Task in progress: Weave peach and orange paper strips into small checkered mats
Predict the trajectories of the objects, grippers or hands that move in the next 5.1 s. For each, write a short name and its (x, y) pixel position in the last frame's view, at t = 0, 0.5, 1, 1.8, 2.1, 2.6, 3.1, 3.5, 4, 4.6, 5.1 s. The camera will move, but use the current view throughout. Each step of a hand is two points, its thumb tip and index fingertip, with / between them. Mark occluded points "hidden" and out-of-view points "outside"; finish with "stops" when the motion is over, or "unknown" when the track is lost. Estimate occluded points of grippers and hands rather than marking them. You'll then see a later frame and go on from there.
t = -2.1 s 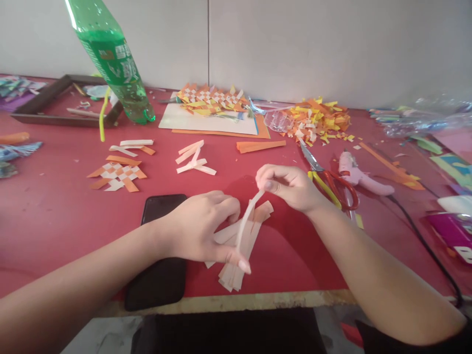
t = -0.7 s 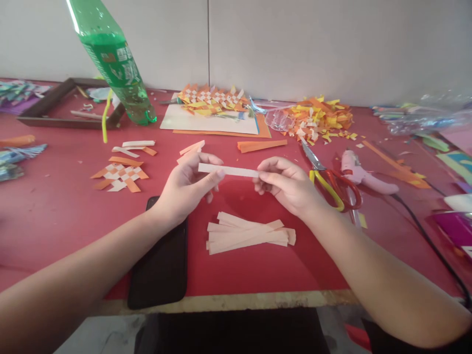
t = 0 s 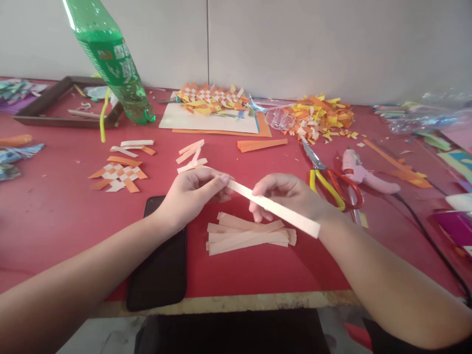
peach paper strip: (269, 205) (245, 196) (240, 189) (242, 181) (243, 186) (204, 157) stops
peach paper strip: hidden hidden hidden hidden hidden hidden (243, 227) (251, 200) (264, 216) (246, 194) (244, 197)
left hand: (231, 176)/(232, 186) (240, 193)/(238, 190) (240, 194)/(233, 181) (232, 180)/(227, 180) (232, 181)/(228, 183) (183, 165)/(189, 145) (209, 177)/(222, 164) (232, 190)/(229, 194) (237, 183)/(225, 181) (236, 187)/(236, 183) (243, 203)/(238, 193)
right hand: (264, 201)/(255, 196) (252, 196)/(259, 200) (248, 191)/(257, 190) (253, 181)/(260, 180) (253, 185)/(262, 185) (241, 247)/(250, 234) (244, 225)/(248, 231) (245, 207)/(238, 186) (257, 201)/(249, 208) (246, 194)/(260, 202) (244, 198)/(264, 197)

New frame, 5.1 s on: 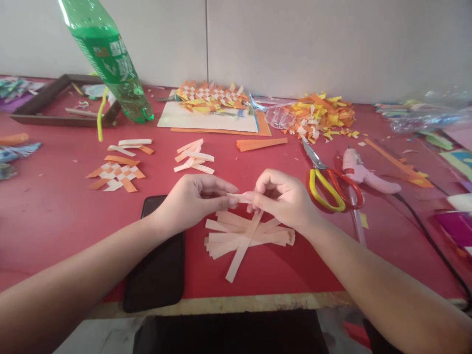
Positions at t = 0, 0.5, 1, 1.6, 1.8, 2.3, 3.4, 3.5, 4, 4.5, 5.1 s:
peach paper strip: (242, 198) (243, 186) (237, 182) (208, 161) (197, 153) (197, 153) (197, 153) (197, 153) (197, 153) (197, 153) hidden
peach paper strip: (245, 242) (245, 242) (245, 242) (246, 238) (245, 226) (240, 188) (238, 194) (238, 195) (241, 189) (238, 181) (220, 160)
left hand: (241, 203)/(237, 194) (236, 187)/(230, 180) (229, 179)/(223, 175) (198, 161)/(203, 149) (219, 177)/(224, 176) (226, 187)/(227, 182) (233, 182)/(235, 175) (236, 188)/(235, 176) (233, 186)/(228, 175) (230, 180)/(223, 177) (208, 159)/(204, 158)
right hand: (242, 198)/(263, 197) (255, 185)/(262, 184) (251, 184)/(252, 175) (246, 232)/(255, 223) (248, 216)/(249, 221) (249, 188)/(245, 188) (242, 204)/(249, 192) (242, 203)/(250, 192) (244, 194)/(250, 183) (252, 180)/(260, 176) (242, 208)/(247, 206)

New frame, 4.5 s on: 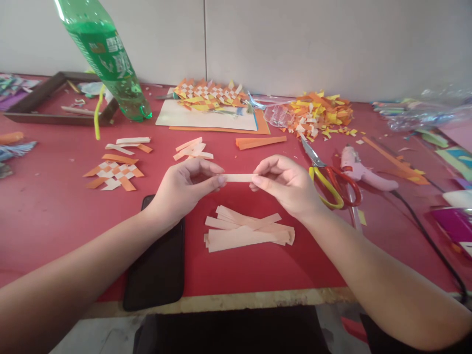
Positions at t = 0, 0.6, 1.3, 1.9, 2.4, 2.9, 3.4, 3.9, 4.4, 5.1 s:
peach paper strip: (238, 178) (220, 158) (203, 147) stops
peach paper strip: hidden hidden (250, 204) (250, 210) (238, 194) (237, 193) (240, 186) (239, 182) (196, 158) (196, 158)
left hand: (230, 178)/(222, 175) (207, 157)/(203, 156) (242, 204)/(242, 192) (232, 178)/(229, 180) (234, 185)/(229, 181) (233, 188)/(230, 176) (232, 182)/(227, 177) (232, 178)/(225, 175) (195, 165)/(189, 143) (236, 207)/(230, 199)
right hand: (251, 178)/(259, 174) (241, 206)/(247, 203) (245, 198)/(253, 196) (250, 199)/(243, 201) (247, 198)/(255, 209) (242, 195)/(252, 187) (253, 179)/(260, 177) (252, 178)/(267, 171) (235, 251)/(243, 235) (238, 223)/(252, 220)

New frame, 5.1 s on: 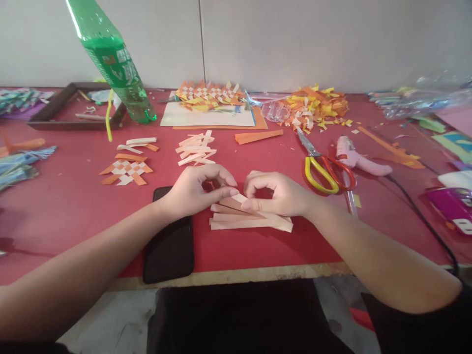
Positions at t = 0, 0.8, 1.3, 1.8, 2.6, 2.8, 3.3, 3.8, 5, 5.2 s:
peach paper strip: (257, 208) (243, 183) (239, 187) (243, 179) (238, 174) (232, 165) hidden hidden hidden hidden
peach paper strip: hidden hidden hidden hidden hidden hidden (248, 219) (248, 185) (237, 177) (237, 178)
left hand: (237, 192)/(232, 187) (230, 165)/(219, 167) (233, 192)/(241, 173) (237, 176)/(233, 169) (231, 170)/(227, 167) (224, 162)/(220, 159) (207, 145)/(206, 138) (233, 176)/(230, 175) (236, 179)/(231, 169) (235, 176)/(230, 171)
right hand: (240, 207)/(252, 205) (258, 186)/(251, 197) (241, 189)/(254, 183) (241, 189)/(251, 179) (246, 176)/(251, 165) (241, 185)/(248, 164) (239, 223)/(247, 220) (245, 191)/(239, 177) (242, 184)/(254, 178) (243, 182)/(254, 176)

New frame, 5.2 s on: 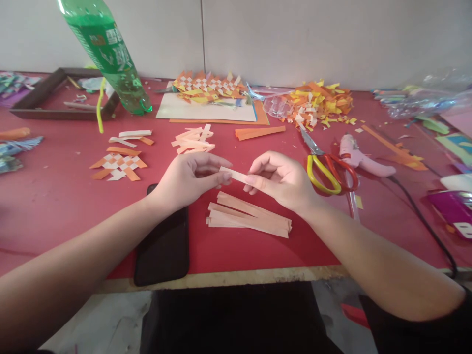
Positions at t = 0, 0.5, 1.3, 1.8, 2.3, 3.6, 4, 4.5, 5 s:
peach paper strip: (237, 176) (238, 168) (201, 146) (201, 146) (201, 146) (201, 146) (201, 146) hidden hidden
peach paper strip: hidden hidden hidden (247, 210) (248, 199) (240, 178) (240, 178) (239, 170) (238, 168)
left hand: (234, 174)/(229, 168) (230, 166)/(229, 164) (192, 146)/(190, 128) (226, 164)/(227, 172) (234, 178)/(229, 175) (240, 185)/(230, 169) (238, 175)/(228, 167) (230, 165)/(220, 159) (228, 163)/(217, 161)
right hand: (243, 181)/(254, 174) (252, 168)/(258, 167) (233, 213)/(246, 207) (237, 210)/(244, 217) (248, 186)/(242, 180) (243, 180)/(257, 177) (242, 183)/(255, 173) (248, 172)/(257, 167) (251, 168)/(260, 167)

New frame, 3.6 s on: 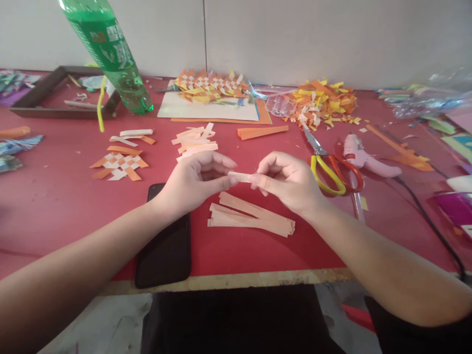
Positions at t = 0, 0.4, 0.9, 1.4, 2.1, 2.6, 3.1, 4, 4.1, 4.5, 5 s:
peach paper strip: (243, 178) (244, 178) (242, 170) (242, 168) (202, 149) (202, 149) hidden hidden hidden hidden hidden
peach paper strip: hidden hidden hidden hidden hidden (255, 207) (245, 211) (238, 180) stops
left hand: (243, 185)/(233, 169) (242, 176)/(231, 167) (233, 165)/(223, 159) (232, 163)/(220, 161) (189, 138)/(189, 121) (242, 190)/(238, 188) (236, 173)/(229, 168) (234, 176)/(241, 174) (233, 176)/(240, 172) (242, 183)/(239, 164) (241, 178)/(237, 175)
right hand: (247, 180)/(261, 177) (246, 183)/(258, 174) (252, 172)/(261, 167) (255, 168)/(264, 168) (238, 225)/(249, 220) (242, 206)/(256, 210) (250, 204)/(242, 197) (245, 183)/(256, 192) (243, 186)/(257, 184) (245, 183)/(258, 181) (245, 183)/(256, 180)

